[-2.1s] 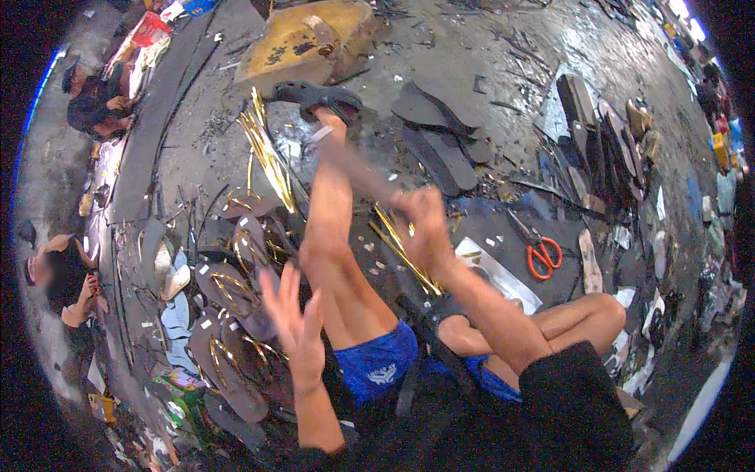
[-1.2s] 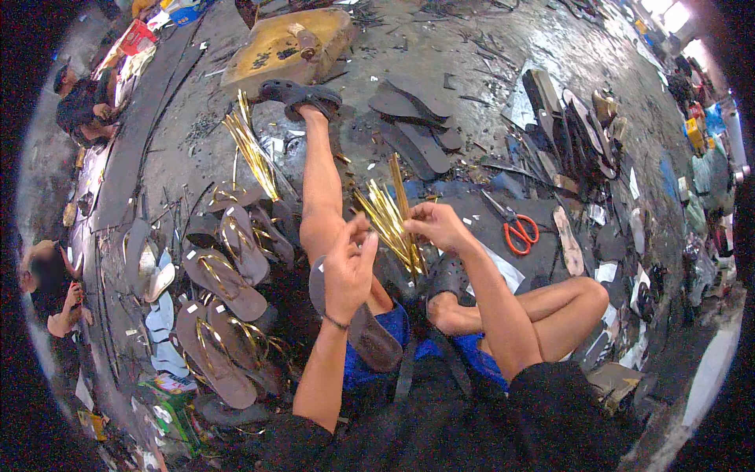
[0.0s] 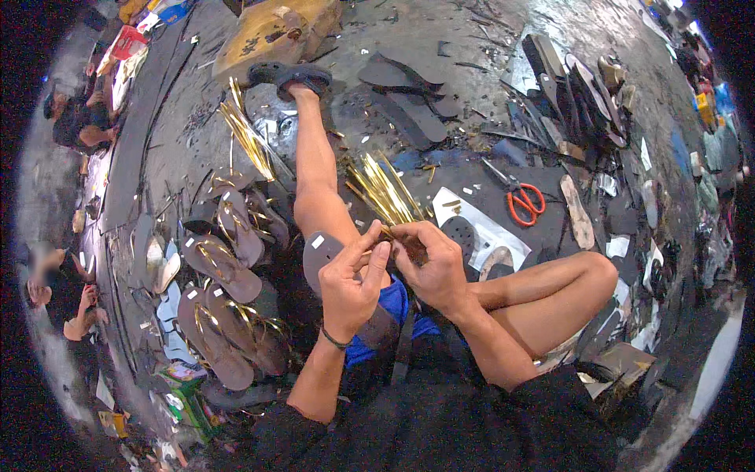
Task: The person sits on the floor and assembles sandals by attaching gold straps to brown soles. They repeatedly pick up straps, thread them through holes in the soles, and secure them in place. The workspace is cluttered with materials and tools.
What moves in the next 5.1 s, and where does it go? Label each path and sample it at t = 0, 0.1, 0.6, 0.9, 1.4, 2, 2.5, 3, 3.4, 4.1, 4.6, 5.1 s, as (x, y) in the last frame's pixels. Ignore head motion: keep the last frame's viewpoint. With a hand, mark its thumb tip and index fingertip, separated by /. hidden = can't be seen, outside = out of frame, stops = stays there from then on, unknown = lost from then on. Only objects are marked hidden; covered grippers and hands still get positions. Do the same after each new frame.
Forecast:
brown sandal sole: (352, 289) (352, 289) (352, 285) (360, 297) (366, 303) (420, 304) (349, 239) (362, 204) (365, 208) (377, 216) (370, 234) (341, 284)
pair of gold straps: (407, 242) (405, 241) (408, 267) (427, 276) (425, 290) (453, 294) (409, 202) (431, 177) (428, 187) (387, 209) (404, 221) (376, 286)
left hand: (383, 244)/(375, 224) (382, 253)/(372, 230) (349, 278)/(324, 254) (362, 293)/(348, 283) (366, 300)/(358, 285) (414, 308)/(400, 298) (374, 276)/(359, 254) (393, 275)/(337, 220) (395, 273)/(350, 232) (379, 269)/(367, 230) (362, 282)/(353, 244) (314, 274)/(312, 263)
right hand: (393, 244)/(393, 226) (389, 243)/(390, 229) (364, 269)/(365, 260) (375, 282)/(380, 271) (392, 295)/(390, 279) (448, 300)/(442, 289) (453, 237)/(454, 220) (409, 254)/(418, 242) (403, 264)/(411, 257) (402, 262)/(398, 255) (423, 225)/(426, 199) (393, 266)/(388, 253)

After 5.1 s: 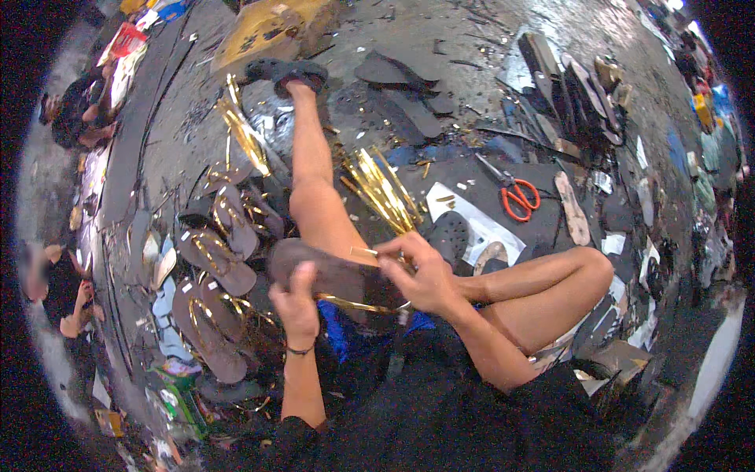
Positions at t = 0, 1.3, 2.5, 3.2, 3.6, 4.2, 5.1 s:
brown sandal sole: (336, 281) (370, 297) (412, 276) (405, 276) (401, 279) (330, 229) (208, 331)
brown sandal sole: (396, 72) (396, 72) (396, 72) (396, 72) (396, 72) (396, 72) (377, 127)
pair of gold straps: (372, 283) (393, 314) (422, 255) (410, 258) (406, 258) (319, 209) (206, 321)
left hand: (309, 270)/(308, 259) (371, 302)/(366, 273) (387, 311)/(402, 297) (386, 315)/(402, 292) (391, 297)/(391, 266) (333, 251)/(330, 229) (262, 278)/(222, 259)
right hand: (388, 263)/(383, 250) (386, 290)/(390, 278) (434, 218)/(424, 213) (416, 225)/(409, 219) (406, 220)/(397, 202) (367, 243)/(369, 246) (401, 150)/(405, 141)

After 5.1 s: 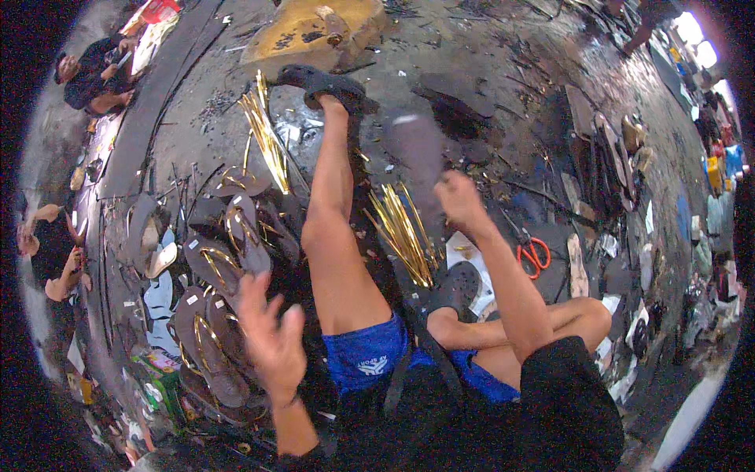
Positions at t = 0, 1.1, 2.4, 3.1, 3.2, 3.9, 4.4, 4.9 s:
brown sandal sole: (421, 165) (372, 341) (372, 341) (372, 333) (376, 339) (383, 346) (405, 347) (435, 323)
pair of gold straps: hidden (411, 278) (408, 302) (426, 324) (435, 329) (431, 341) (448, 349) (477, 313)
left hand: (281, 307)/(240, 278) (386, 231)/(379, 208) (387, 252)/(383, 231) (362, 321)/(339, 294) (367, 328)/(352, 310) (375, 342)/(369, 329) (394, 357)/(392, 342) (409, 363)/(404, 343)
right hand: (439, 193)/(444, 184) (420, 298)/(413, 287) (421, 314)/(412, 302) (382, 322)/(387, 312) (381, 329)/(388, 319) (391, 340)/(391, 327) (422, 357)/(421, 347) (472, 321)/(475, 309)

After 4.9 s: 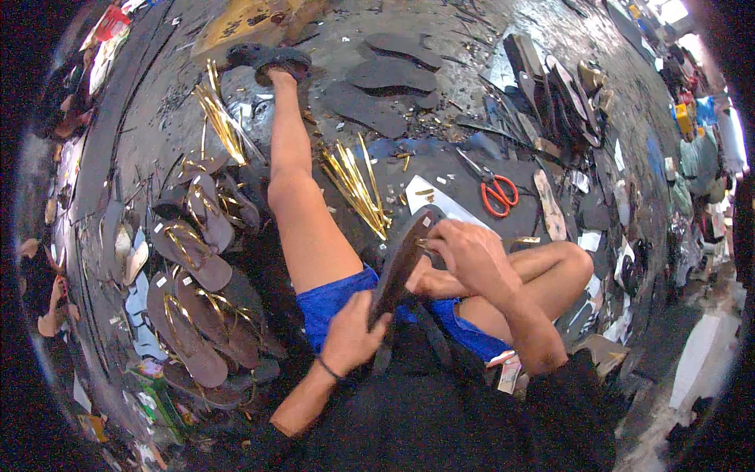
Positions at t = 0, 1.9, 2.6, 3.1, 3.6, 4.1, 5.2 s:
brown sandal sole: (399, 269) (331, 271) (345, 279) (404, 258) (295, 216) (187, 256) (187, 256)
brown sandal sole: (366, 110) (366, 110) (366, 110) (366, 110) (366, 110) (354, 103) (334, 284)
pair of gold straps: (436, 245) (365, 290) (369, 291) (413, 240) (298, 193) (184, 250) (184, 250)
left hand: (381, 316)/(371, 296) (307, 261)/(304, 253) (342, 281)/(333, 246) (376, 297)/(386, 289) (306, 243)/(242, 215) (239, 234)/(183, 218) (312, 188)/(305, 173)
right hand: (433, 254)/(434, 242) (388, 250)/(387, 237) (372, 283)/(380, 248) (400, 210)/(401, 194) (343, 169)/(345, 134) (369, 128)/(375, 124) (367, 249)/(357, 237)

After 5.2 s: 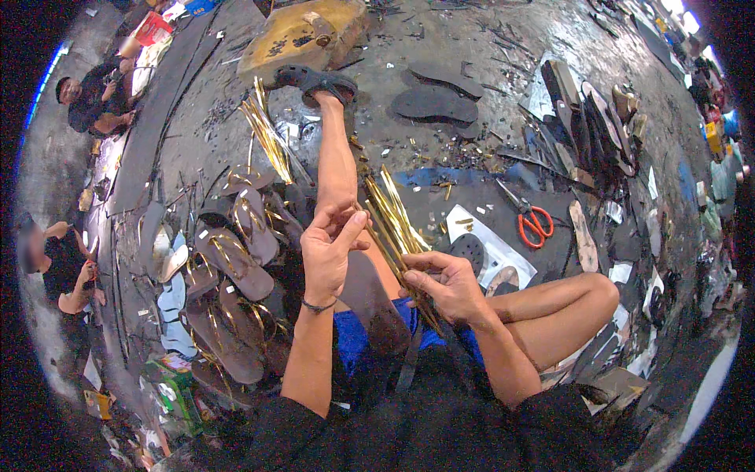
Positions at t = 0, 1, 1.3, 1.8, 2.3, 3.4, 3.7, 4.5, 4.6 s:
brown sandal sole: (374, 304) (368, 304) (380, 301) (382, 306) (406, 300) (374, 221) (380, 217) (397, 224) (398, 231)
pair of gold straps: (398, 262) (422, 278) (442, 284) (438, 300) (450, 301) (416, 208) (432, 220) (438, 231) (441, 237)
left hand: (361, 214)/(354, 198) (354, 282)/(323, 262) (373, 302)/(359, 279) (374, 309)/(365, 288) (397, 313)/(395, 289) (405, 279)/(359, 227) (410, 279)/(373, 238) (407, 275)/(401, 255) (393, 287)/(388, 265)
right hand: (408, 275)/(400, 262) (388, 273)/(389, 262) (384, 289)/(390, 279) (383, 293)/(386, 283) (419, 307)/(418, 299) (425, 278)/(428, 274) (426, 263)/(436, 253) (422, 273)/(427, 263) (439, 256)/(445, 242)

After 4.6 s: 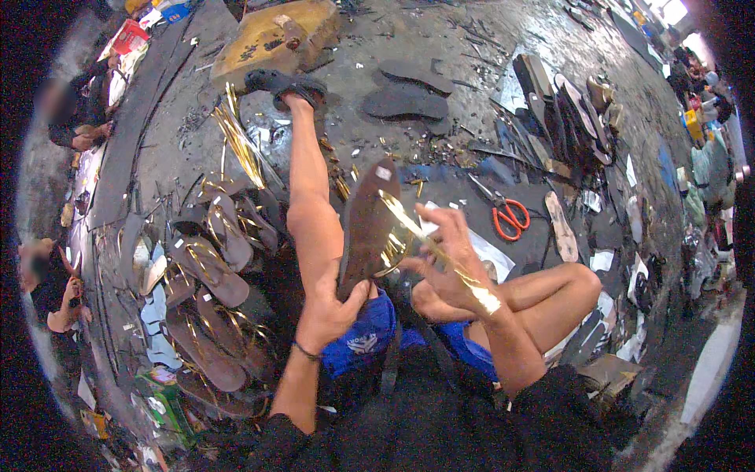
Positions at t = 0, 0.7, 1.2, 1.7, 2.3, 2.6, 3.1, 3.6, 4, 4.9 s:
brown sandal sole: (368, 230) (349, 306) (327, 278) (403, 276) (240, 283) (206, 350) stops
brown sandal sole: (405, 104) (405, 104) (405, 104) (405, 104) (405, 104) (399, 105) (313, 270) (345, 309) stops
pair of gold straps: (413, 234) (376, 325) (354, 277) (411, 257) (229, 264) (203, 342) stops
pair of gold straps: hidden hidden hidden hidden hidden hidden hidden (349, 222) (356, 261) (394, 272)
left hand: (365, 287)/(359, 265) (353, 314)/(344, 292) (328, 295)/(315, 270) (381, 317)/(396, 304) (253, 310)/(201, 296) (176, 410)/(144, 427) (304, 276)/(269, 249) (315, 228)/(304, 212) (328, 221)/(317, 202) (334, 284)/(299, 265)
right hand: (409, 253)/(414, 238) (372, 306)/(375, 299) (384, 295)/(397, 248) (393, 230)/(399, 214) (351, 187)/(358, 152) (417, 124)/(417, 100) (355, 200)/(364, 199) (352, 227)/(352, 230) (371, 275)/(365, 267) (360, 268)/(364, 257)

